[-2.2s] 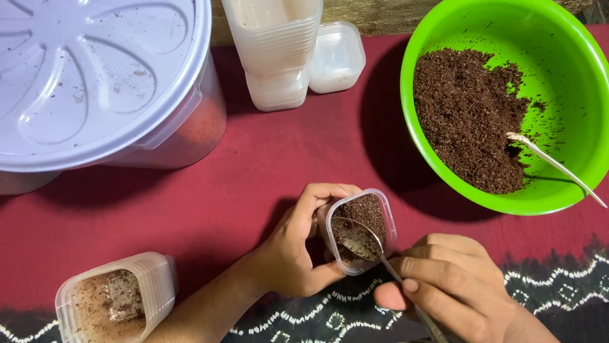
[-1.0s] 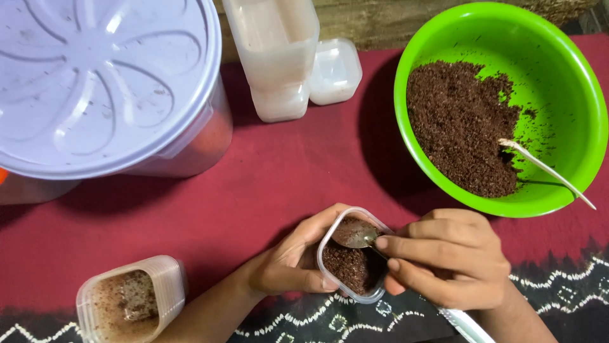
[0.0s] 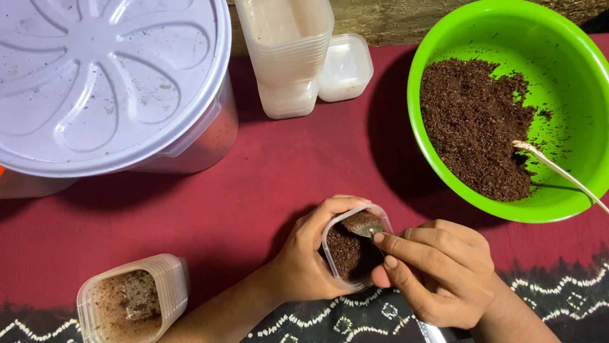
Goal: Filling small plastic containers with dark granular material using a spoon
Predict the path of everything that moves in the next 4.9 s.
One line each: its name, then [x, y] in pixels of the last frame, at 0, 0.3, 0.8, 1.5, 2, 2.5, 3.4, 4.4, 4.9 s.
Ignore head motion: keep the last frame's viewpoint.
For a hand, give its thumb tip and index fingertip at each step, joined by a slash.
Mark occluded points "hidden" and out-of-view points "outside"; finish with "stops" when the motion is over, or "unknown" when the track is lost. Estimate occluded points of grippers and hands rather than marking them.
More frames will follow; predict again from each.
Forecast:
small clear square plastic container: [357, 247] [352, 246] [350, 248] [357, 260] [358, 261] [356, 257] [349, 246] [351, 238] [355, 245]
metal spoon: [378, 240] [376, 244] [375, 254] [379, 258] [369, 262] [363, 267] [417, 268] [442, 230] [418, 218]
left hand: [379, 279]/[367, 207] [371, 276]/[361, 208] [377, 274]/[361, 214] [374, 292]/[366, 220] [373, 295]/[367, 225] [369, 292]/[364, 223] [371, 276]/[351, 208] [366, 279]/[350, 202] [365, 284]/[356, 206]
right hand: [381, 255]/[390, 260] [379, 268]/[400, 278] [371, 288]/[403, 285] [389, 276]/[390, 265] [375, 285]/[377, 273] [368, 293]/[369, 274] [426, 300]/[439, 286] [452, 234]/[471, 219] [409, 235]/[427, 211]

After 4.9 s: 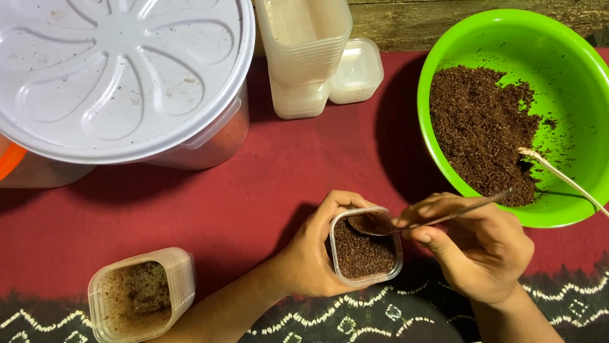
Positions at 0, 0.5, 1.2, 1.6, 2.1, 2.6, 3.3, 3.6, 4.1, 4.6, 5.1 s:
small clear square plastic container: [365, 246] [364, 248] [367, 256] [365, 257] [371, 258] [370, 253] [361, 241] [367, 252] [358, 255] [364, 260] [371, 269]
metal spoon: [428, 222] [428, 214] [429, 198] [428, 199] [434, 205] [448, 263] [431, 239] [435, 248] [422, 235] [437, 255] [425, 235]
left hand: [374, 285]/[368, 207] [372, 292]/[369, 213] [373, 300]/[372, 221] [372, 298]/[369, 221] [374, 297]/[376, 224] [381, 287]/[383, 219] [384, 271]/[375, 208] [385, 277]/[384, 219] [379, 284]/[369, 223] [386, 292]/[379, 226] [381, 307]/[384, 244]
right hand: [418, 238]/[437, 215] [421, 230]/[428, 201] [507, 154]/[520, 141] [527, 151]/[525, 140] [445, 207]/[440, 170] [455, 267]/[474, 268] [415, 248]/[446, 236] [422, 250]/[449, 240] [416, 239]/[432, 230] [437, 255]/[465, 250] [416, 242]/[426, 231]

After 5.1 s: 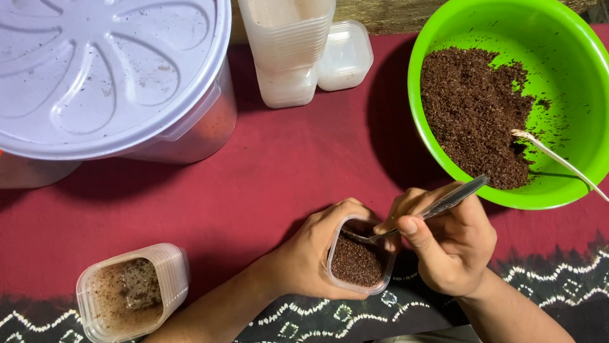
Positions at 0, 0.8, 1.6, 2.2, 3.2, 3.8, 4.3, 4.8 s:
small clear square plastic container: [362, 254] [355, 247] [363, 258] [358, 248] [356, 254] [358, 244] [356, 238] [365, 224]
metal spoon: [415, 218] [436, 246] [409, 240] [434, 236] [413, 225] [426, 243] [422, 226] [461, 231]
left hand: [373, 292]/[374, 229] [370, 284]/[373, 214] [371, 299]/[380, 228] [376, 279]/[369, 214] [373, 289]/[370, 223] [371, 282]/[370, 212] [368, 279]/[360, 201] [372, 254]/[338, 179]
right hand: [406, 225]/[416, 213] [416, 244]/[429, 245] [397, 249]/[410, 236] [423, 238]/[441, 228] [408, 231]/[412, 219] [410, 245]/[429, 235] [409, 233]/[424, 219] [461, 211]/[474, 207]

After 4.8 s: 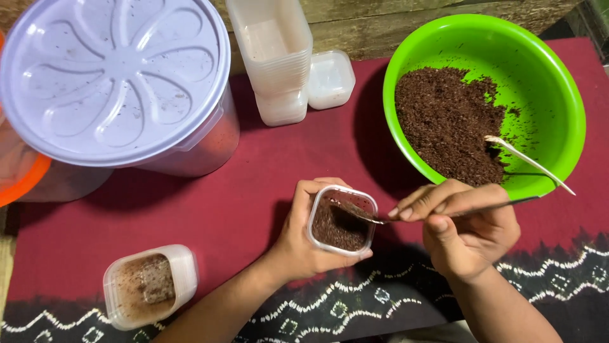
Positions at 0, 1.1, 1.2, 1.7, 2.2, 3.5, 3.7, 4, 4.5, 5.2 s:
small clear square plastic container: [343, 220] [367, 169] [364, 166] [349, 162] [339, 150] [336, 145] stops
metal spoon: [419, 218] [501, 153] [491, 152] [477, 162] stops
left hand: [351, 247]/[316, 183] [406, 189]/[361, 137] [402, 184]/[357, 137] [382, 178]/[340, 139] [374, 166]/[331, 128] [373, 159]/[328, 124] stops
right hand: [419, 202]/[429, 198] [499, 160]/[506, 156] [498, 159]/[500, 154] [478, 177]/[483, 163] [479, 189]/[475, 174] [394, 231]/[393, 224] [394, 230]/[393, 224] [378, 233]/[383, 223] [378, 232]/[378, 226] [393, 224]/[398, 217]

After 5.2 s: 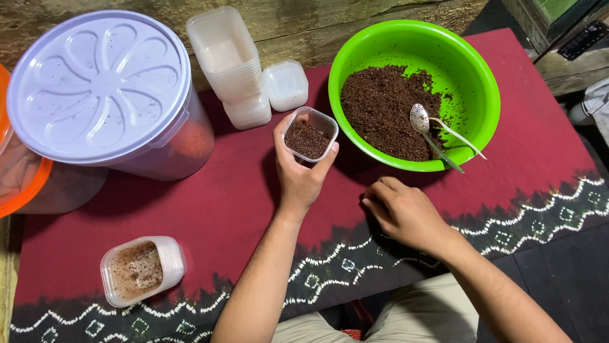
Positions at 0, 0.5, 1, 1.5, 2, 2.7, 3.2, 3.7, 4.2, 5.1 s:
small clear square plastic container: [309, 135] [312, 136] [307, 135] [306, 135] [305, 135] [309, 138] [312, 138] [320, 143] [366, 127] [394, 115]
metal spoon: [433, 144] [433, 144] [433, 144] [433, 144] [433, 144] [432, 138] [435, 110] [429, 112] [450, 113] [443, 103]
left hand: [343, 146]/[303, 118] [345, 147]/[304, 117] [341, 146]/[299, 117] [339, 146]/[297, 116] [338, 145]/[297, 117] [334, 152]/[298, 117] [346, 151]/[304, 119] [350, 156]/[309, 123] [395, 142]/[355, 105] [418, 125]/[379, 95]
right hand: [370, 204]/[374, 198] [414, 143]/[422, 144] [348, 203]/[339, 189] [333, 208]/[331, 186] [411, 137]/[413, 139] [437, 151]/[459, 155] [465, 131]/[471, 120] [436, 127]/[442, 117] [467, 113]/[465, 115] [460, 113]/[462, 111]

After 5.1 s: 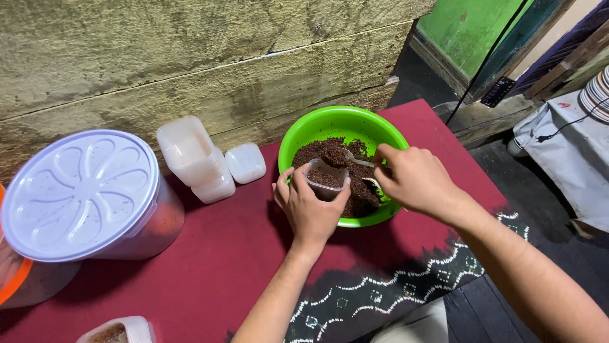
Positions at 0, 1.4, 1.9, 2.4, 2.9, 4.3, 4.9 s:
small clear square plastic container: [326, 178] [306, 191] [304, 195] stops
metal spoon: [363, 163] [355, 184] [361, 181] [372, 171] [362, 165] [313, 187] [349, 188]
left hand: [348, 184]/[311, 165] [330, 199]/[293, 179] [327, 202]/[292, 180] [325, 204]/[291, 181] [330, 205]/[295, 181] [330, 202]/[291, 183] [330, 201]/[290, 183]
right hand: [379, 169]/[383, 165] [372, 188]/[378, 185] [375, 184]/[379, 186] [383, 174]/[384, 175] [384, 169]/[386, 169] [360, 209]/[354, 196] [378, 203]/[381, 195]

